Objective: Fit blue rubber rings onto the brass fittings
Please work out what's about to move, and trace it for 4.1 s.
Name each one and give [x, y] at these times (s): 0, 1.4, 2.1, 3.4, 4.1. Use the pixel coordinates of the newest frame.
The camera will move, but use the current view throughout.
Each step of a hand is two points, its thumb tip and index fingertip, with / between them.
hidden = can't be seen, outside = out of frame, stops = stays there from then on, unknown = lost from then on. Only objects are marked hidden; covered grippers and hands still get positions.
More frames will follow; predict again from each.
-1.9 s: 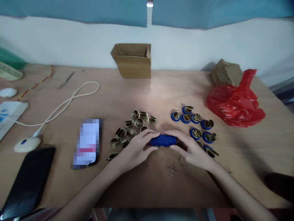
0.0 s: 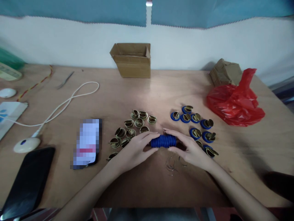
right hand: [168, 148]/[164, 131] [168, 149]/[164, 134] [168, 148]/[163, 133] [167, 151]/[165, 129] [172, 148]/[165, 137]

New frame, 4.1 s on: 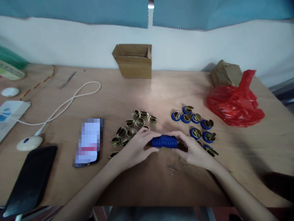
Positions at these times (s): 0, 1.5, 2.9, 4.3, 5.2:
left hand: [157, 148]/[162, 136] [159, 145]/[162, 132] [166, 152]/[165, 138] [161, 151]/[165, 139] [164, 157]/[166, 141]
right hand: [172, 148]/[166, 136] [169, 146]/[164, 130] [159, 155]/[165, 146] [163, 157]/[161, 138] [164, 151]/[159, 136]

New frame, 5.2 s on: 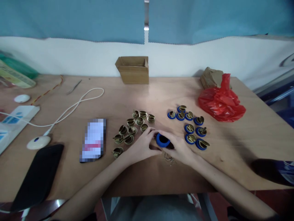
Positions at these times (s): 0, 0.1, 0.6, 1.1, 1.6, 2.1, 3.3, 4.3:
stack of blue rubber rings: [163, 140] [164, 138] [169, 98] [160, 100] stops
brass fitting: [172, 114] [172, 114] [172, 114] [172, 114] [172, 114] [172, 114] [172, 114] [160, 133]
blue rubber ring: [172, 115] [172, 115] [172, 115] [172, 115] [172, 115] [172, 115] [172, 115] [158, 133]
left hand: [162, 151]/[163, 135] [161, 151]/[163, 135] [161, 151]/[163, 135] [161, 152]/[163, 136] [162, 152]/[164, 137] [162, 152]/[164, 137] [162, 151]/[163, 137] [163, 138]/[165, 135]
right hand: [162, 145]/[157, 131] [163, 144]/[159, 128] [165, 107]/[167, 88] [158, 108]/[156, 92] [162, 108]/[159, 93] [161, 107]/[160, 93] [160, 102]/[164, 91] [165, 136]/[164, 137]

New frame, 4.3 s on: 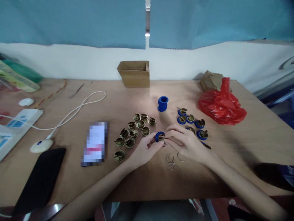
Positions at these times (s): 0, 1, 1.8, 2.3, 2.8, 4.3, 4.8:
left hand: [164, 141]/[166, 139] [160, 143]/[164, 135] [159, 142]/[161, 138] [155, 140]/[153, 137] [159, 146]/[156, 140] [158, 138]/[159, 137] [159, 137]/[160, 141]
right hand: [167, 140]/[166, 141] [166, 141]/[163, 137] [166, 141]/[165, 139] [163, 143]/[164, 136] [163, 144]/[166, 139] [165, 148]/[158, 146] [167, 144]/[163, 143]

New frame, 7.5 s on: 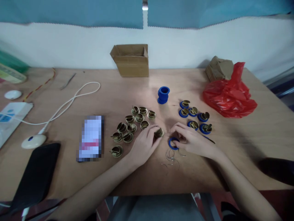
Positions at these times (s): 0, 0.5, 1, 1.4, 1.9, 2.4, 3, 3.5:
brass fitting: [159, 133] [158, 134] [158, 137] [158, 137] stops
blue rubber ring: [174, 143] [172, 134] [170, 126] [171, 128] [171, 129] [179, 123] [176, 121] [174, 123]
left hand: [159, 137]/[161, 130] [158, 137]/[161, 132] [162, 141]/[160, 134] [162, 140]/[160, 136] [163, 142]/[160, 137] stops
right hand: [175, 141]/[172, 139] [175, 131]/[170, 130] [171, 131]/[173, 131] [169, 134]/[172, 134] [167, 136]/[172, 123] [177, 127]/[174, 114] stops

